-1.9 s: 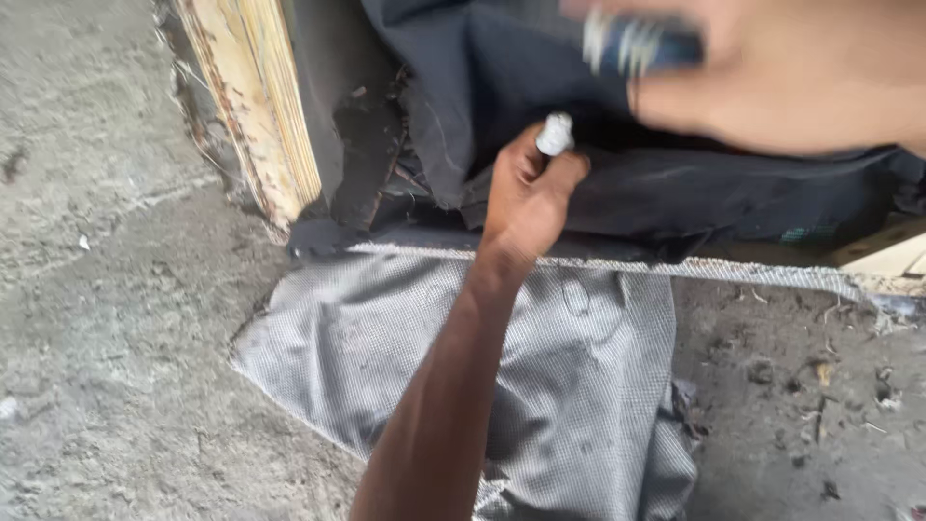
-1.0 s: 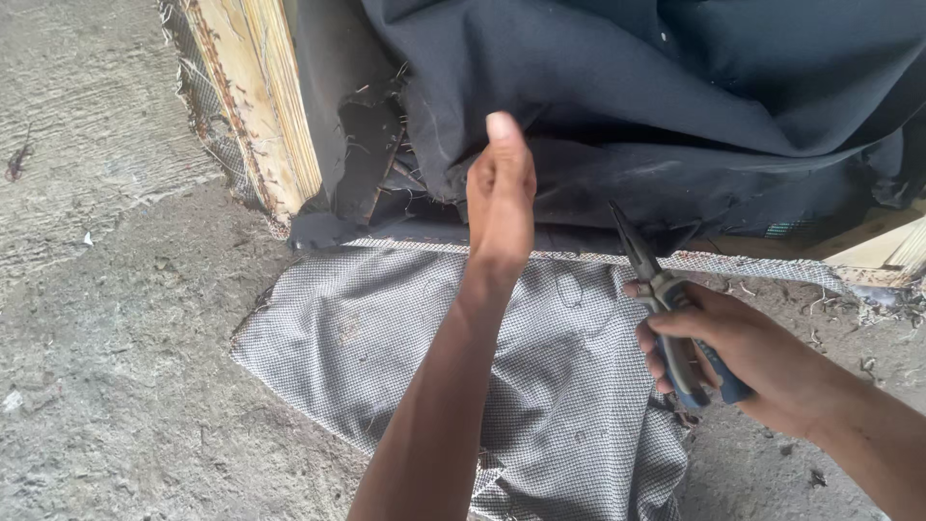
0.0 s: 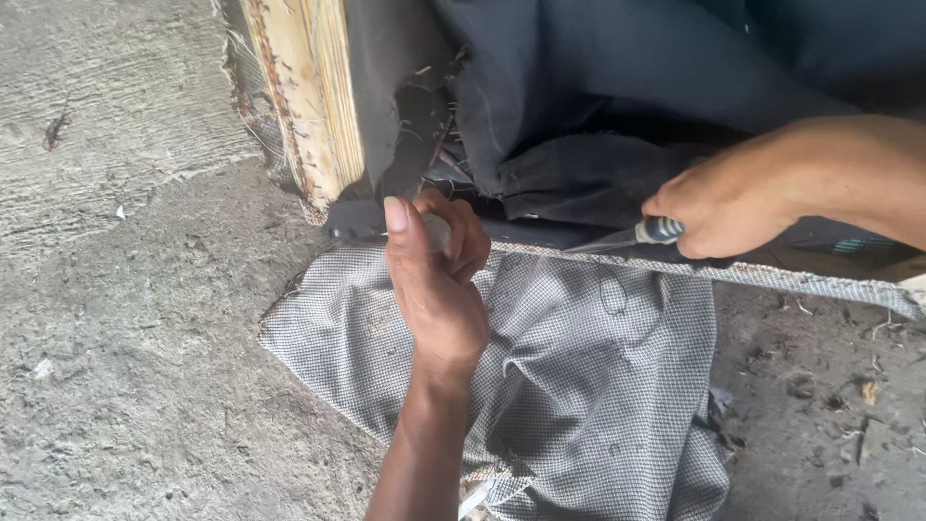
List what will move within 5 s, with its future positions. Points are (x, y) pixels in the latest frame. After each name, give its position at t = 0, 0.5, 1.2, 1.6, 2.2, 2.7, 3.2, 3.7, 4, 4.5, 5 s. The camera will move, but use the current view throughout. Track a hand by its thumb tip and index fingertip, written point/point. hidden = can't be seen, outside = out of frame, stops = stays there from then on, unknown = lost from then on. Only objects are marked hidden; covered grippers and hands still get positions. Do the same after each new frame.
white-handled screwdriver: (435, 234) (424, 216) (530, 185) (523, 185) (523, 193) (527, 195) (533, 181) (505, 118) (537, 123) (463, 145) (446, 156)
blue-handled needle-nose pliers: (651, 232) (637, 216) (763, 424) (759, 332) (541, 175) (477, 116) (543, 94) (566, 90) (711, 160) (676, 266) (673, 257)
left hand: (384, 206)/(444, 257) (372, 187)/(434, 236) (485, 148)/(535, 185) (572, 157)/(551, 199) (562, 183)/(565, 160) (564, 180)/(569, 201) (576, 168)/(571, 185) (530, 95)/(543, 133) (563, 100)/(577, 100) (492, 112)/(506, 170) (472, 127)/(492, 186)
right hand: (685, 246)/(646, 225) (640, 224)/(611, 173) (816, 460)/(786, 440) (868, 385)/(770, 327) (664, 235)/(570, 142) (534, 199)/(461, 93) (613, 183)/(524, 104) (643, 151)/(580, 40) (726, 219)/(720, 162) (696, 304)/(699, 265) (688, 289)/(689, 238)

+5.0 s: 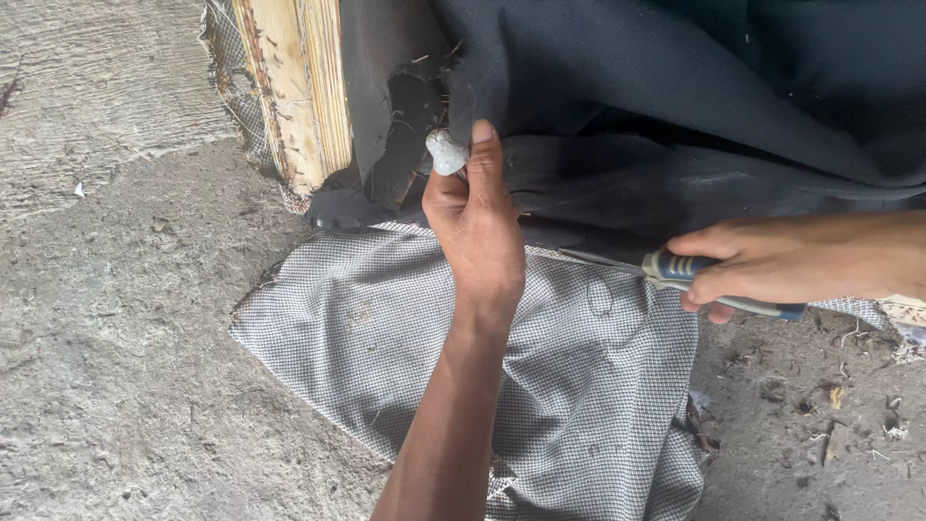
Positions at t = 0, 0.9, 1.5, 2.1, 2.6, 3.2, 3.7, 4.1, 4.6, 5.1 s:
white-handled screwdriver: (453, 159) (486, 169) (526, 161) (525, 135) (521, 152) (540, 144) (558, 148) (617, 163) (609, 168) (607, 149)
blue-handled needle-nose pliers: (666, 269) (673, 282) (679, 288) (665, 253) (653, 223) (686, 399) (746, 328) (796, 173) (779, 139) (855, 45)
left hand: (482, 131)/(498, 192) (511, 137)/(516, 198) (537, 90)/(514, 147) (568, 85)/(529, 153) (519, 58)/(539, 112) (587, 111)/(569, 163) (609, 124)/(582, 171) (666, 147)/(636, 176) (656, 152)/(624, 179) (648, 141)/(622, 167)
right hand: (681, 302)/(681, 251) (696, 314)/(705, 269) (699, 326)/(705, 278) (696, 288)/(703, 278) (680, 235)/(645, 188) (707, 432)/(698, 416) (748, 380)/(759, 367) (785, 283)/(873, 163) (704, 213)/(758, 70) (719, 200)/(666, 63)

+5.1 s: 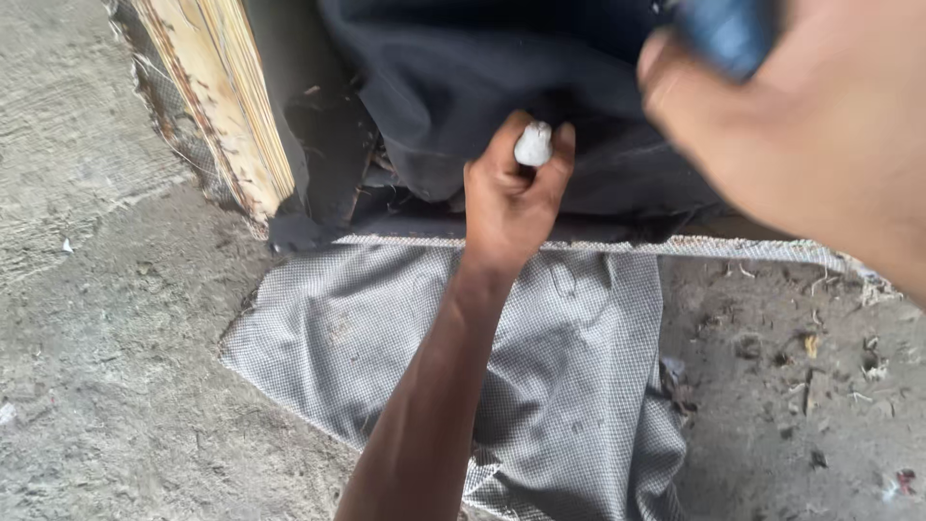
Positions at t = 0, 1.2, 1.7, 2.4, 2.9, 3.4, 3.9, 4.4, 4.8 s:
white-handled screwdriver: (532, 151) (514, 109) (540, 118) (517, 92) (511, 248) (513, 112) (543, 110) (525, 139) (507, 168)
blue-handled needle-nose pliers: (716, 29) (682, 273) (633, 33) (648, 121) (689, 290) (644, 232) (640, 82) (702, 275) (678, 290)
left hand: (569, 138)/(549, 165) (544, 93)/(543, 113) (571, 108)/(563, 124) (535, 78)/(528, 89) (534, 208)/(531, 235) (536, 112)/(532, 142) (568, 119)/(544, 137) (548, 44)/(549, 63) (545, 63)/(514, 111)
right hand: (630, 187)/(554, 67) (685, 334)/(690, 255) (621, 96)/(619, 15) (655, 206)/(674, 110) (684, 345)/(697, 297) (640, 302)/(659, 221) (621, 143)/(645, 52) (692, 313)/(682, 297) (681, 340)/(669, 312)

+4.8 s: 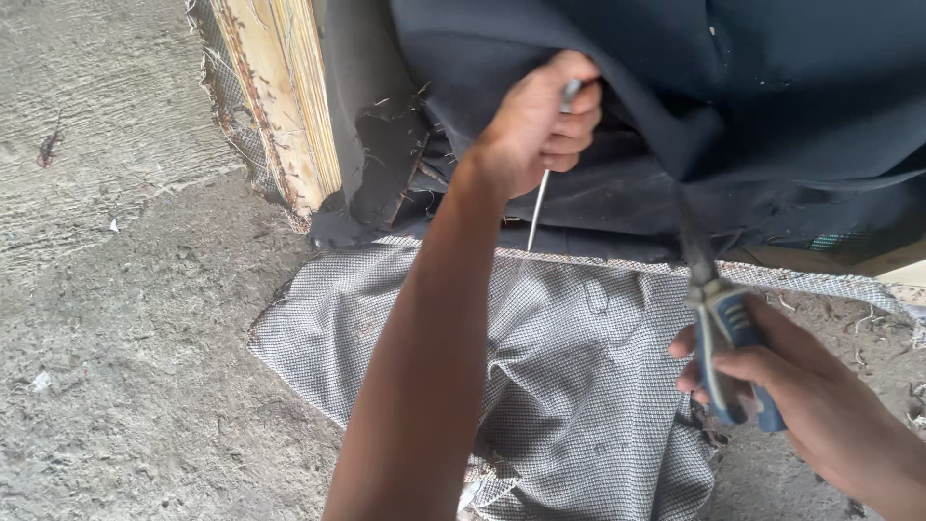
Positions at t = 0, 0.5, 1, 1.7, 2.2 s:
white-handled screwdriver: (550, 162) (446, 250) (379, 283) (363, 193) (394, 161)
blue-handled needle-nose pliers: (715, 301) (628, 225) (601, 203) (588, 184) (617, 278)
left hand: (597, 59)/(562, 106) (414, 194)/(426, 256) (336, 225)/(355, 277) (361, 164)/(391, 193) (400, 127)/(428, 153)
right hand: (715, 352)/(703, 323) (670, 246)/(647, 208) (646, 208)/(630, 205) (630, 154)/(588, 147) (618, 304)/(677, 326)

